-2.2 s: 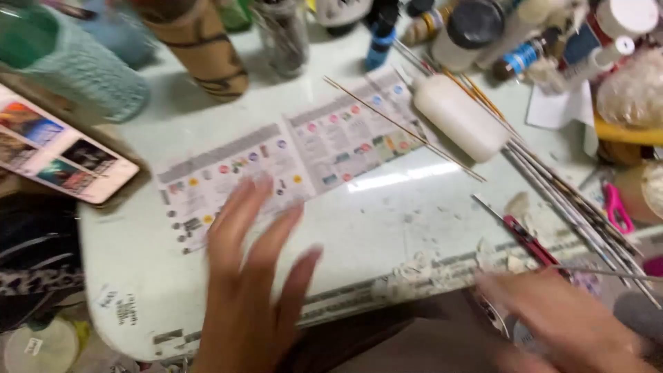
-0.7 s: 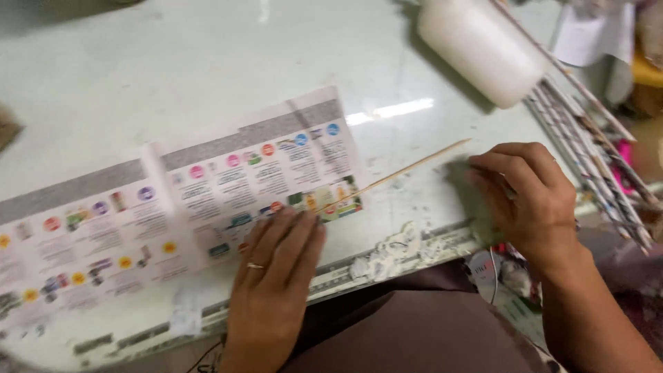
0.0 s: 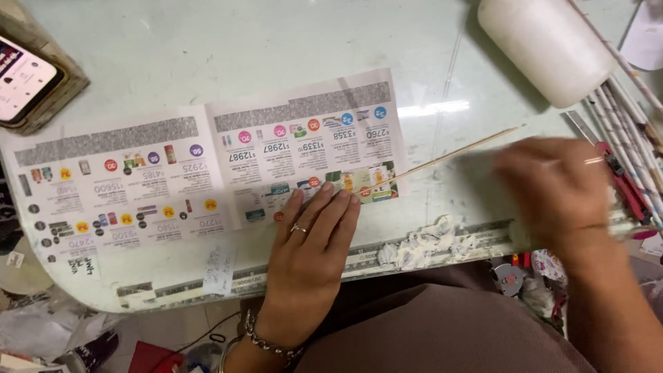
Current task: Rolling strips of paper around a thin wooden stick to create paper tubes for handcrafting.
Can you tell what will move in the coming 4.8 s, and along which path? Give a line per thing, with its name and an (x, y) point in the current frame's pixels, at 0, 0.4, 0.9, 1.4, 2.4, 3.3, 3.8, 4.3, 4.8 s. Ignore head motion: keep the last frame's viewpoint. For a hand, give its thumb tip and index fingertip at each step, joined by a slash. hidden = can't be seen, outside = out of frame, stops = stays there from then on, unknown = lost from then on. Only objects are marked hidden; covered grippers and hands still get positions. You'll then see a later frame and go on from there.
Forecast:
thin wooden stick: (406, 173) (394, 185) (394, 187) (394, 190) (398, 189) (389, 186) (388, 186) (388, 190) (479, 158)
left hand: (327, 223)/(355, 200) (344, 215)/(351, 203) (346, 221)/(353, 198) (346, 222)/(353, 208) (353, 216)/(353, 210) (342, 192)/(342, 206) (336, 193)/(359, 201) (336, 206)/(362, 204) (343, 199)/(354, 202)
right hand: (500, 156)/(493, 158) (406, 201)/(396, 182) (412, 203)/(397, 187) (417, 206)/(396, 189) (418, 199)/(395, 196) (395, 185)/(394, 174) (392, 185)/(404, 181) (393, 190)/(396, 185) (379, 189)/(378, 180)

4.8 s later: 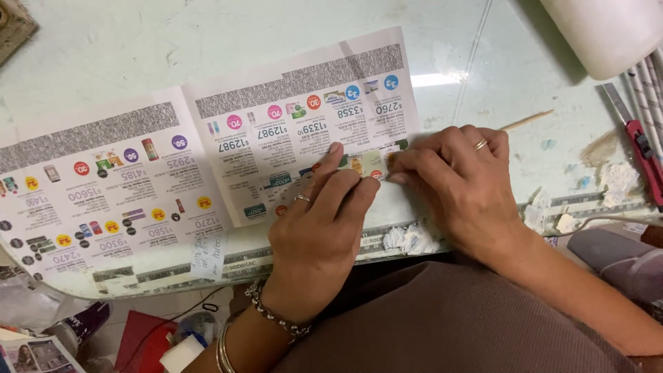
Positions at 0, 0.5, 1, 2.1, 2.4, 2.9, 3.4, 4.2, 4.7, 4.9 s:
thin wooden stick: (518, 123) (530, 116) (516, 117) (493, 125) (499, 119) (501, 115) (504, 111) (500, 113) (456, 128) (434, 140)
left hand: (357, 181)/(370, 185) (370, 193)/(375, 183) (364, 187)/(371, 184) (365, 184)/(372, 185) (369, 187)/(370, 178) (376, 184)/(367, 185) (372, 184)/(363, 192) (402, 215)/(372, 145) (401, 209)/(369, 138) (386, 203)/(366, 140)
right hand: (396, 166)/(395, 156) (401, 163)/(408, 160) (402, 164)/(398, 162) (390, 168)/(383, 163) (383, 170)/(388, 164) (377, 168)/(393, 166) (380, 165)/(393, 164) (379, 154)/(396, 159) (372, 184)/(377, 162) (389, 195)/(376, 165)

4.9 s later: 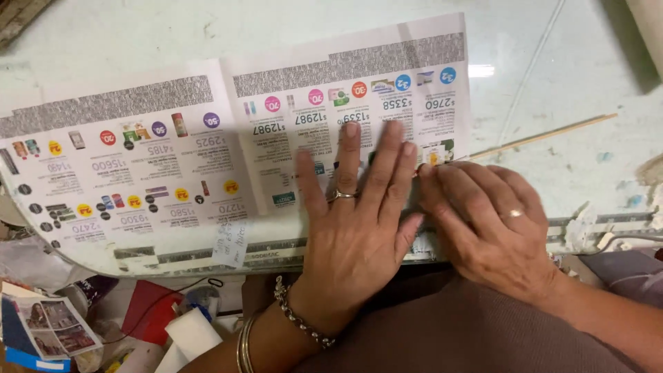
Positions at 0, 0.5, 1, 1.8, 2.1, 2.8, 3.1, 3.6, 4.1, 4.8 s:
thin wooden stick: (492, 151) (497, 149) (498, 143) (496, 137) (496, 136) (499, 130) (496, 129) (499, 128) (500, 121) (499, 109)
left hand: (425, 211)/(414, 143) (414, 199)/(394, 138) (410, 190)/(384, 130) (404, 187)/(379, 127) (405, 181)/(377, 126) (395, 174)/(381, 117) (400, 166)/(379, 112) (395, 168)/(378, 112) (387, 166)/(381, 107) (383, 157)/(367, 91)
right hand: (434, 206)/(422, 171) (431, 198)/(423, 167) (434, 208)/(419, 169) (429, 197)/(415, 163) (423, 205)/(412, 165) (425, 193)/(409, 160) (414, 207)/(401, 163) (417, 201)/(400, 161) (417, 201)/(401, 154) (408, 200)/(395, 154)

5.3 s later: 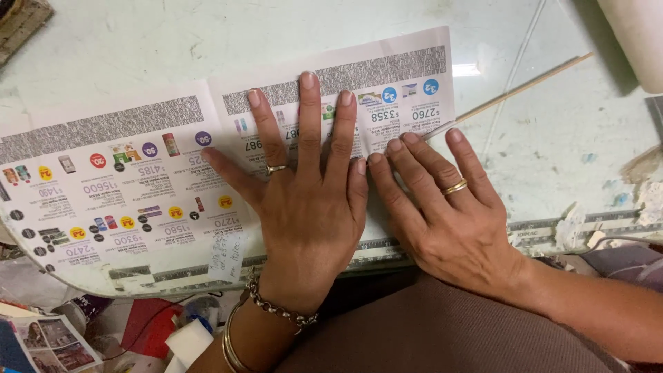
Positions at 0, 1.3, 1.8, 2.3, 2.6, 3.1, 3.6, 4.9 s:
thin wooden stick: (479, 109) (404, 148) (492, 95) (400, 148) (467, 115) (455, 119) (450, 116) (461, 83)
left hand: (364, 156)/(350, 94) (399, 202)/(365, 138) (397, 199)/(367, 136) (405, 196)/(372, 134) (406, 197)/(372, 135) (340, 199)/(297, 150) (305, 202)/(254, 154) (286, 170)/(224, 124)
right hand: (389, 196)/(375, 159) (486, 114)/(470, 105) (561, 73)/(544, 65) (479, 101)/(468, 92) (397, 187)/(390, 161) (386, 178)/(371, 154) (386, 195)/(364, 155) (352, 203)/(339, 148)

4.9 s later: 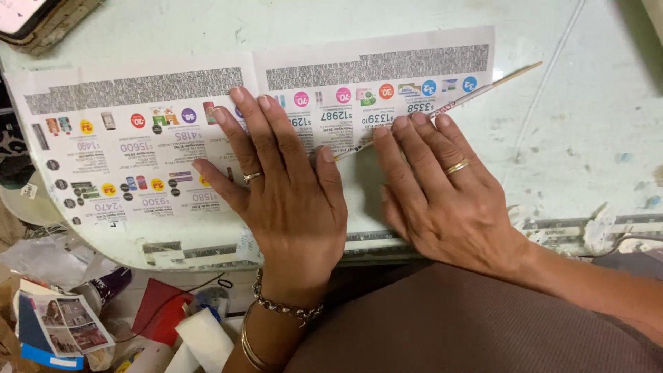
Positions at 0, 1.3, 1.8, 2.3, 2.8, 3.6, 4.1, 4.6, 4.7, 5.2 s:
printed flyer paper strip: (261, 124) (225, 131) (230, 130) (230, 131) (224, 130) (153, 244) (43, 274) (65, 253) (66, 256) (99, 241)
thin wooden stick: (508, 77) (481, 69) (491, 52) (499, 37) (554, 20) (499, 192) (511, 275) (563, 257) (572, 254) (612, 240)
left hand: (323, 147)/(267, 97) (304, 121)/(247, 69) (294, 110)/(237, 56) (291, 101)/(229, 45) (295, 103)/(216, 34) (284, 262)/(263, 229) (173, 294)/(191, 275) (121, 293)/(119, 256) (114, 301)/(98, 252) (178, 297)/(127, 254)
right hand: (381, 188)/(376, 132) (373, 165)/(362, 121) (369, 170)/(352, 122) (362, 174)/(340, 113) (364, 139)/(345, 126) (331, 206)/(332, 218) (312, 328)/(264, 290) (557, 259)/(593, 240) (566, 230)/(600, 215) (632, 204)/(599, 183)

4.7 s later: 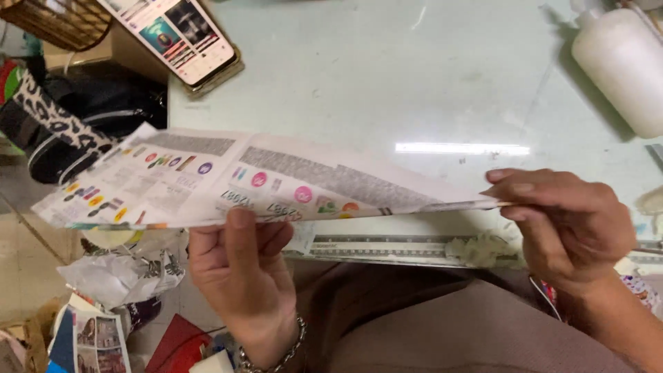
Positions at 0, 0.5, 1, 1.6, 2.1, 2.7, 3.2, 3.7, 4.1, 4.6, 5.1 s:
printed flyer paper strip: (228, 179) (239, 179) (273, 167) (268, 193) (262, 188) (264, 186) (273, 194) (278, 195) (275, 193) (282, 205) (295, 182)
thin wooden stick: (484, 184) (514, 186) hidden hidden hidden hidden hidden hidden hidden hidden hidden
left hand: (239, 212)/(229, 193) (270, 218)/(243, 195) (302, 219)/(278, 187) (281, 221)/(251, 191) (286, 227)/(255, 198) (283, 241)/(265, 214) (286, 239)/(270, 218) (283, 236)/(278, 221) (288, 239)/(255, 215) (300, 235)/(260, 210) (277, 214)/(288, 206)
right hand: (511, 204)/(527, 191) (543, 181)/(529, 176) (522, 168)/(510, 184) (511, 178)/(499, 181) (507, 187)/(499, 194) (515, 174)/(519, 188) (524, 163)/(498, 185) (535, 161)/(533, 155) (531, 154)/(527, 148) (527, 157)/(518, 190) (533, 181)/(529, 199)

